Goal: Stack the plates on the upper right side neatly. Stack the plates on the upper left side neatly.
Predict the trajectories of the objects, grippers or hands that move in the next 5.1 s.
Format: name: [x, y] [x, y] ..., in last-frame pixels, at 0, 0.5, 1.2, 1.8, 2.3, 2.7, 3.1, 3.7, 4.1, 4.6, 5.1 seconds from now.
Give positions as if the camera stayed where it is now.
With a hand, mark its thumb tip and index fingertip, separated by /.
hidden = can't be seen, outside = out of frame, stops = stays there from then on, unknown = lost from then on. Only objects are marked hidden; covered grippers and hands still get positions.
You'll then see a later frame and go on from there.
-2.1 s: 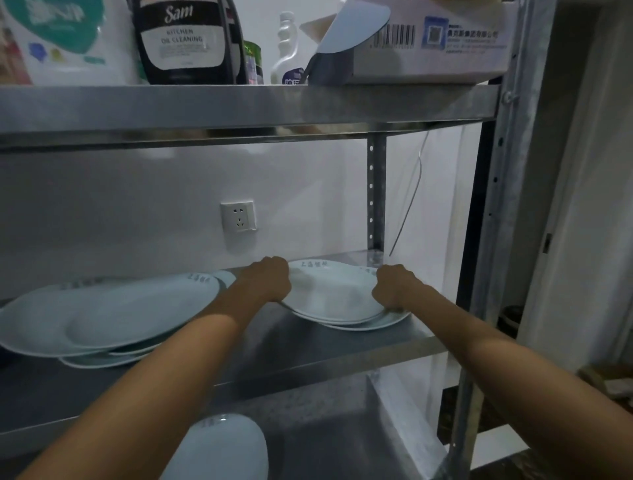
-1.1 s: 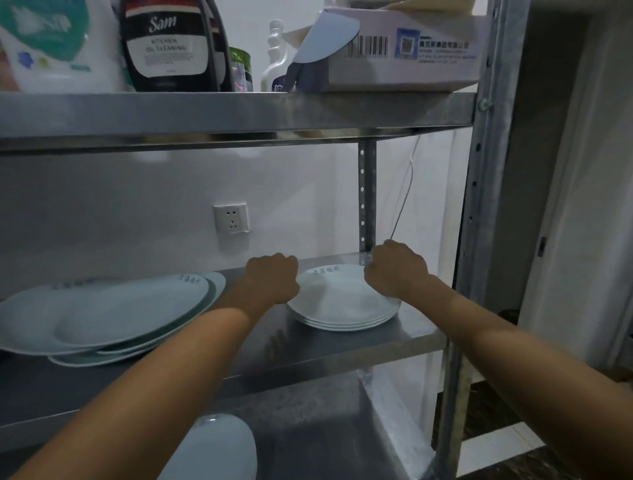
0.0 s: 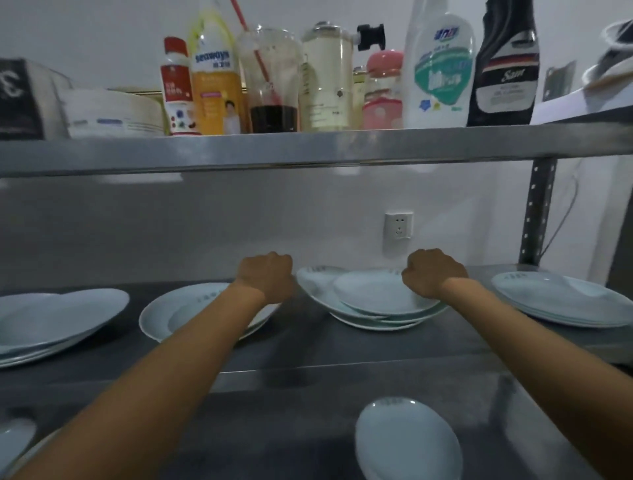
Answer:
pale oval plate with lettering: [381, 292] [381, 292] [389, 289] [351, 289] [361, 278] [400, 287] [400, 288] [391, 290] [376, 294] [383, 300] hidden
pale oval plate with lettering: [318, 285] [318, 285] [318, 285] [351, 315] [361, 303] [400, 315] [397, 318] [390, 318] [376, 321] [367, 320] hidden
pale oval plate: [410, 319] [410, 319] [410, 319] [410, 319] [410, 319] [410, 319] [415, 320] [396, 323] [377, 326] [368, 325] hidden
left hand: [294, 273]/[284, 265] [310, 273]/[304, 269] [342, 286]/[341, 279] [304, 283]/[299, 276] [310, 273]/[312, 272] [353, 290]/[349, 284] [354, 291]/[346, 288] [345, 290]/[338, 284] [331, 290]/[328, 283] [264, 277]/[256, 271] outside
right hand: [408, 270]/[413, 275] [432, 283]/[437, 281] [435, 284]/[436, 282] [393, 286]/[396, 284] [406, 274]/[408, 270] [446, 275]/[447, 275] [441, 278]/[443, 274] [436, 280]/[438, 279] [419, 292]/[420, 286] [335, 281]/[343, 286] [21, 317]/[33, 323]

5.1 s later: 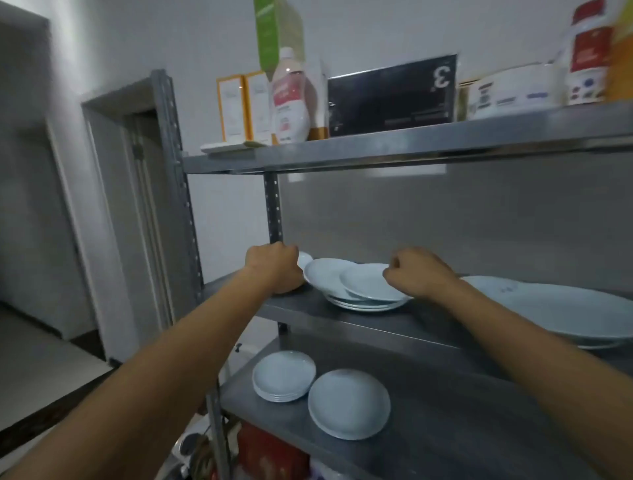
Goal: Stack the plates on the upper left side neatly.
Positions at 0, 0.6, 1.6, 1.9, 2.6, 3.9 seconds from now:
white round plate: [305, 260] [305, 260] [277, 260] [270, 255] [272, 276] [280, 285]
left hand: [298, 265]/[291, 254] [231, 247]/[230, 245] [246, 256]/[249, 253] [240, 248]/[241, 248] [235, 267]/[236, 268] [262, 238]/[261, 238]
right hand: [395, 272]/[403, 279] [301, 233]/[303, 237] [301, 249]/[305, 249] [299, 247]/[301, 250] [295, 272]/[302, 271] [316, 233]/[322, 236]

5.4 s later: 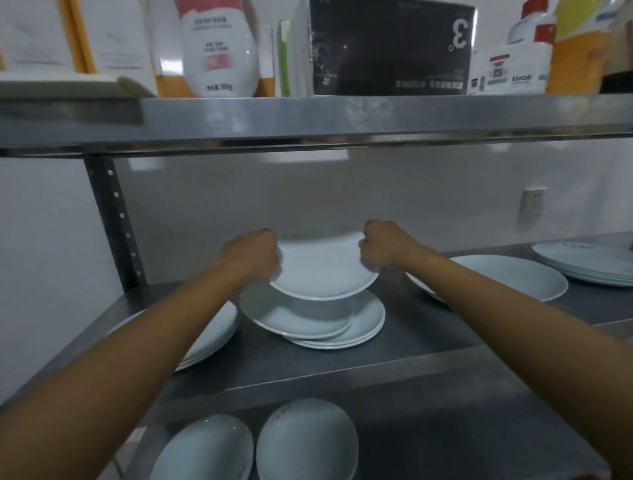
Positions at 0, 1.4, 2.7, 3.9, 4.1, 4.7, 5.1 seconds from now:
white round plate: [322, 265] [179, 324] stops
small white round plate: [292, 312] [292, 312] [431, 275] [604, 251] [604, 254] outside [578, 243]
left hand: [269, 256]/[267, 249] [141, 278]/[136, 281] [376, 263]/[376, 259] [539, 247]/[530, 245] [540, 247]/[531, 245] [551, 226]/[547, 224] [485, 235]/[472, 236]
right hand: [362, 244]/[367, 243] [257, 243]/[262, 247] [485, 270]/[489, 264] [618, 244]/[624, 249] [619, 246]/[621, 247] outside [579, 232]/[590, 238]

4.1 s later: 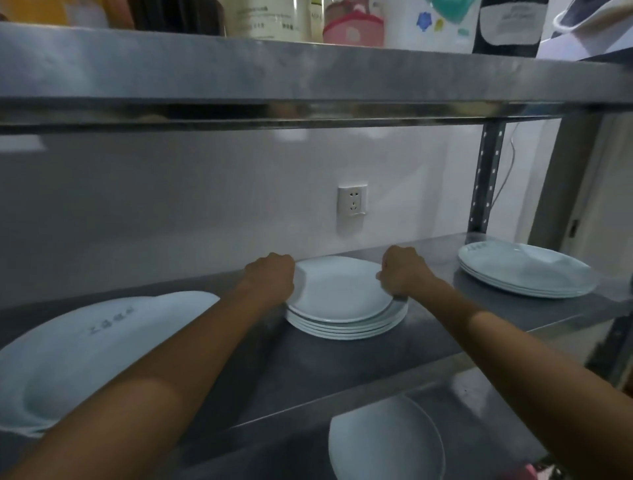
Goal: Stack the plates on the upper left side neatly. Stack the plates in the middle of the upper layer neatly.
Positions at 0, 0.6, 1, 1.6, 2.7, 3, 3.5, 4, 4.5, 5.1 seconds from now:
small white round plate: [337, 289] [321, 281] [127, 324] hidden outside outside outside stops
pale oval plate with lettering: [109, 351] [109, 351] [109, 351] [109, 351] [109, 351] [109, 351] [109, 351] [109, 351] [109, 351] [143, 348]
left hand: [286, 275]/[283, 271] [258, 255]/[248, 253] [53, 294]/[49, 293] unknown
right hand: [379, 271]/[386, 271] [376, 259]/[384, 265] [234, 277]/[241, 287] outside outside outside outside outside unknown

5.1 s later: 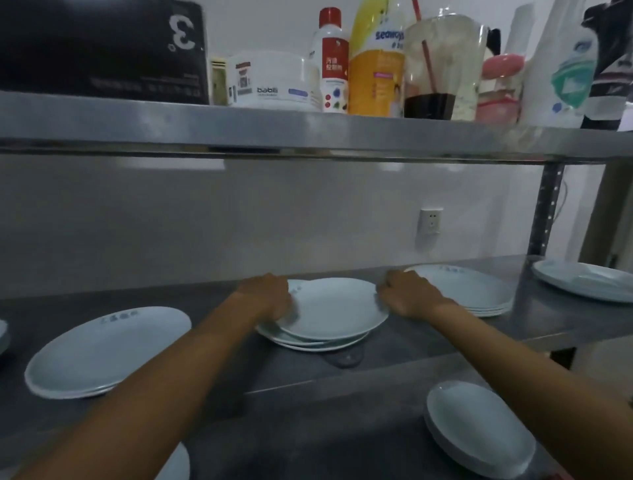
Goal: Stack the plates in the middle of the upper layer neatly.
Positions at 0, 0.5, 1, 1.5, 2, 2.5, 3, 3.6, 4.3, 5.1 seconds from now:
pale oval plate with lettering: [332, 308] [332, 296] [491, 278] [607, 263] [586, 277] [581, 279] stops
pale oval plate: [282, 334] [282, 334] [282, 334] [282, 334] [282, 334] [282, 334] [282, 334] [301, 309] [313, 310] [317, 305]
left hand: [287, 296]/[281, 290] [283, 285]/[284, 279] [434, 261]/[428, 252] [549, 250]/[542, 245] [542, 267]/[536, 265] [511, 246]/[501, 246] [340, 243]/[330, 242] [259, 307]/[247, 303] [274, 306]/[264, 305] [317, 314]/[308, 315]
right hand: [379, 284]/[387, 289] [381, 281]/[381, 279] [562, 273]/[561, 273] outside [622, 269]/[625, 267] [590, 238]/[587, 240] [438, 229]/[429, 231] [347, 293]/[343, 289] [365, 288]/[363, 294] [442, 290]/[438, 294]

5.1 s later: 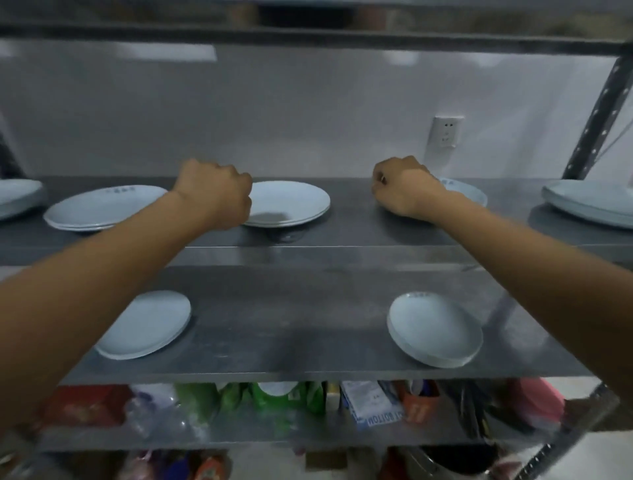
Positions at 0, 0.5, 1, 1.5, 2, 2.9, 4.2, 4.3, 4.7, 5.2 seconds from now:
white round plate: [18, 193] [18, 193] [18, 193] [18, 193] [18, 193] [18, 193] outside outside outside outside
pair of white round plates with lettering: [104, 207] [104, 207] [104, 207] [104, 207] [116, 209] outside outside outside outside [99, 426]
left hand: [239, 190]/[233, 190] [57, 278]/[45, 275] outside [4, 213]/[7, 217] [52, 206]/[58, 209] outside outside outside outside [28, 389]/[38, 405]
right hand: [380, 184]/[379, 189] [325, 229]/[327, 243] [95, 220]/[101, 239] [134, 183]/[142, 193] [156, 201]/[167, 206] [5, 173]/[26, 172] outside outside outside [145, 435]/outside

